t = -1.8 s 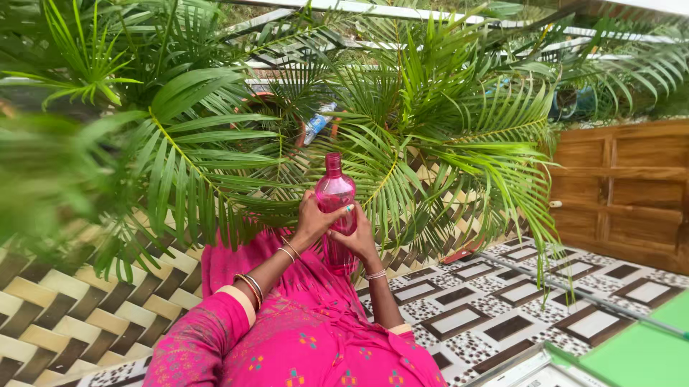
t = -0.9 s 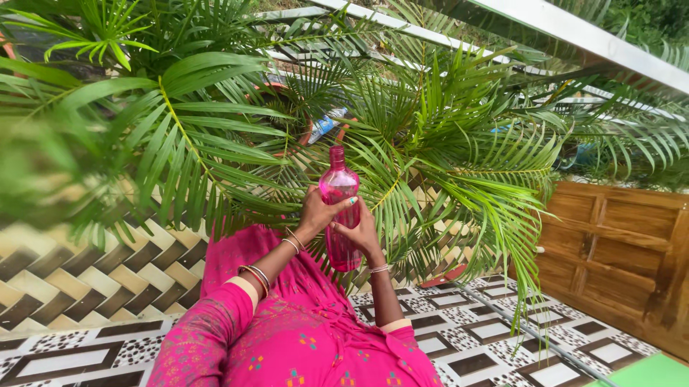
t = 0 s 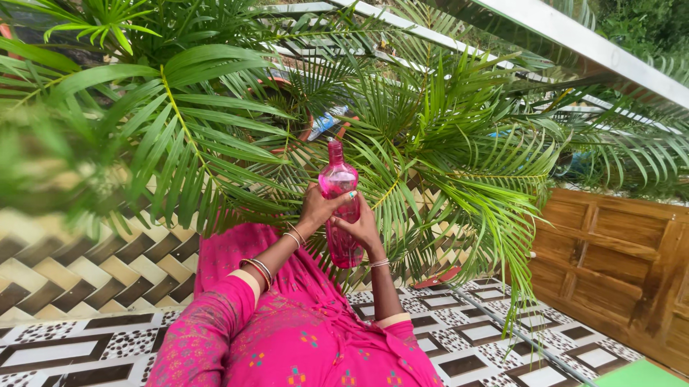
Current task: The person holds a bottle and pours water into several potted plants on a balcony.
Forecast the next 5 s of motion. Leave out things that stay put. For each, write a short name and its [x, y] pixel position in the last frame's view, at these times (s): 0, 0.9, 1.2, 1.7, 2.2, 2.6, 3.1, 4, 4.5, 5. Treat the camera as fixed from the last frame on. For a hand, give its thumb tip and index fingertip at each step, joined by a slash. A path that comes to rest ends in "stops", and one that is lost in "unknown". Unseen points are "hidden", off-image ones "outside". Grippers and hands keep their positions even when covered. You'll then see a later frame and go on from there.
pink translucent plastic bottle: [341, 206] [366, 242] [389, 269] [440, 319] [437, 283] [436, 252] [436, 237] [441, 232] [450, 242] [491, 282]
left hand: [351, 197]/[340, 187] [383, 249]/[369, 220] [405, 280]/[396, 254] [453, 330]/[447, 299] [449, 281]/[435, 263] [454, 251]/[438, 240] [457, 235]/[437, 224] [456, 230]/[440, 223] [468, 250]/[455, 223] [511, 295]/[501, 269]
right hand: [332, 219]/[347, 192] [351, 252]/[373, 238] [372, 275]/[396, 264] [425, 327]/[445, 308] [427, 295]/[449, 269] [426, 260]/[448, 240] [428, 247]/[438, 235] [434, 243]/[445, 226] [435, 255]/[450, 234] [473, 289]/[487, 270]

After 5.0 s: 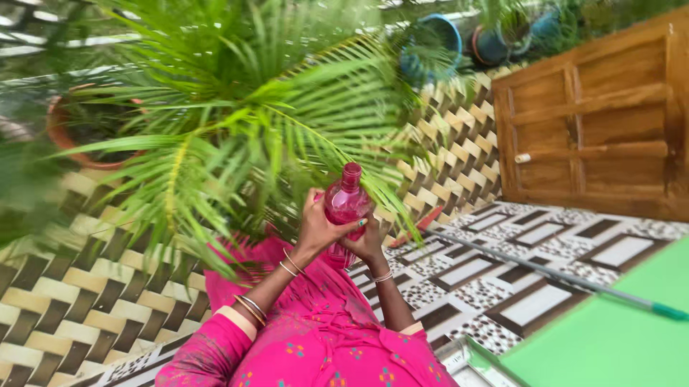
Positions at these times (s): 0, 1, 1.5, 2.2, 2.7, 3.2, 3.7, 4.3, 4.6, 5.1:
pink translucent plastic bottle: [346, 216] [455, 205] [454, 134] [442, 102] [439, 96] [438, 95] [448, 100] [447, 175] [433, 199] [387, 192]
left hand: [360, 223]/[341, 193] [476, 207]/[457, 184] [464, 130]/[446, 125] [450, 94]/[438, 91] [447, 88]/[433, 87] [448, 86]/[430, 93] [460, 97]/[437, 95] [464, 175]/[441, 157] [455, 201]/[432, 177] [402, 186]/[382, 173]
right hand: [333, 234]/[352, 201] [440, 213]/[451, 204] [449, 138]/[458, 119] [437, 108]/[444, 90] [435, 100]/[440, 82] [435, 99]/[439, 86] [443, 105]/[452, 88] [439, 186]/[450, 163] [423, 213]/[431, 190] [380, 210]/[386, 179]

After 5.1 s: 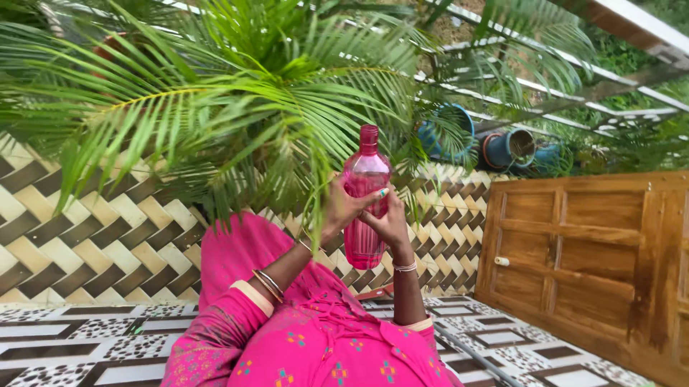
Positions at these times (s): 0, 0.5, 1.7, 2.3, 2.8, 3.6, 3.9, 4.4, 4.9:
pink translucent plastic bottle: [366, 198] [313, 164] [269, 142] [268, 144] [271, 150] [281, 184] [248, 194] [175, 194] [19, 175]
left hand: [381, 195]/[368, 180] [320, 159]/[310, 153] [279, 129]/[262, 127] [278, 128]/[266, 132] [281, 134]/[263, 138] [286, 196]/[280, 145] [260, 207]/[247, 163] [178, 204]/[164, 173] outside
right hand: [354, 210]/[370, 188] [307, 176]/[324, 160] [261, 149]/[282, 138] [258, 143]/[279, 129] [267, 155]/[288, 142] [282, 197]/[296, 180] [245, 206]/[260, 178] [184, 206]/[198, 174] [61, 211]/[88, 159]

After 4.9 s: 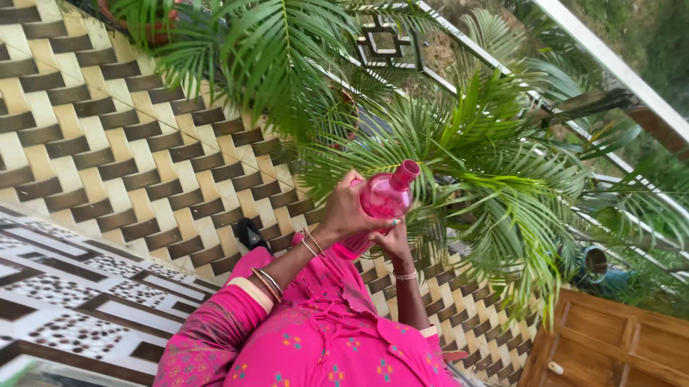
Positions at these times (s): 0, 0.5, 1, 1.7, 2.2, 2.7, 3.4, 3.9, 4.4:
pink translucent plastic bottle: [375, 211] [364, 191] [368, 168] [365, 161] [369, 156] [375, 153] [377, 147] [382, 146] [345, 102]
left hand: [393, 224]/[383, 186] [378, 194]/[364, 166] [381, 172]/[375, 151] [378, 159]/[364, 153] [380, 155]/[371, 151] [385, 154]/[372, 150] [388, 147]/[376, 146] [391, 147]/[380, 141] [357, 96]/[353, 88]
right hand: [369, 235]/[378, 202] [351, 216]/[375, 195] [352, 185]/[361, 178] [358, 169]/[376, 155] [362, 165]/[378, 147] [370, 155]/[385, 139] [373, 151]/[387, 138] [375, 154]/[393, 138] [337, 123]/[365, 101]

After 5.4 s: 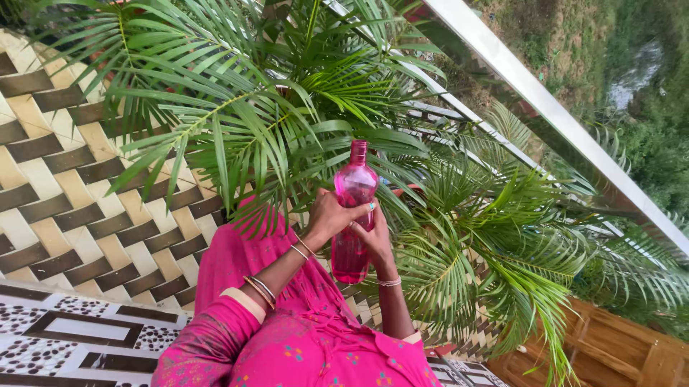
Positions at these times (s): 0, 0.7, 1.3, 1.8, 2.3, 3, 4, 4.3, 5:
pink translucent plastic bottle: [353, 212] [343, 204] [355, 211] [355, 247] [300, 280] [117, 298] outside outside outside
left hand: [369, 210]/[355, 201] [358, 198]/[344, 191] [372, 214]/[351, 200] [377, 260]/[355, 235] [322, 286]/[296, 267] [136, 303]/[116, 286] outside outside [10, 119]/[19, 107]
right hand: [348, 223]/[364, 195] [341, 213]/[353, 190] [348, 222]/[367, 194] [349, 257]/[361, 225] [299, 297]/[302, 260] [120, 320]/[122, 280] outside outside outside/[23, 89]

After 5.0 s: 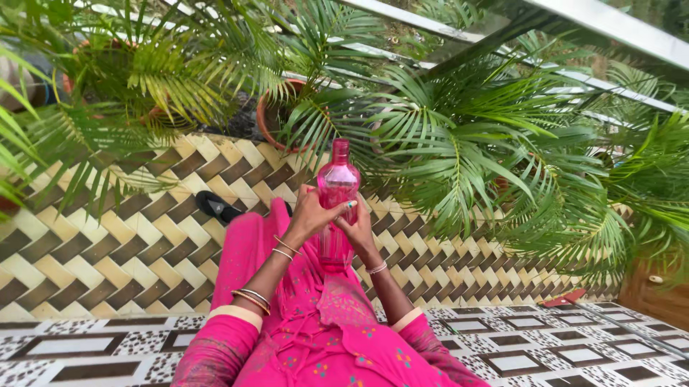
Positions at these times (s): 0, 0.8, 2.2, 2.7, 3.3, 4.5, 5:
pink translucent plastic bottle: [338, 204] [330, 192] [336, 189] [282, 180] [183, 153] [109, 120] [122, 122]
left hand: [350, 208]/[335, 197] [341, 189]/[322, 187] [350, 185]/[337, 173] [287, 176]/[275, 168] [181, 140]/[178, 145] [79, 95]/[99, 105] [105, 99]/[121, 109]
right hand: [330, 215]/[343, 186] [325, 198]/[334, 177] [331, 194]/[338, 175] [285, 188]/[295, 153] [186, 160]/[188, 134] [121, 124]/[122, 97] [121, 126]/[130, 98]

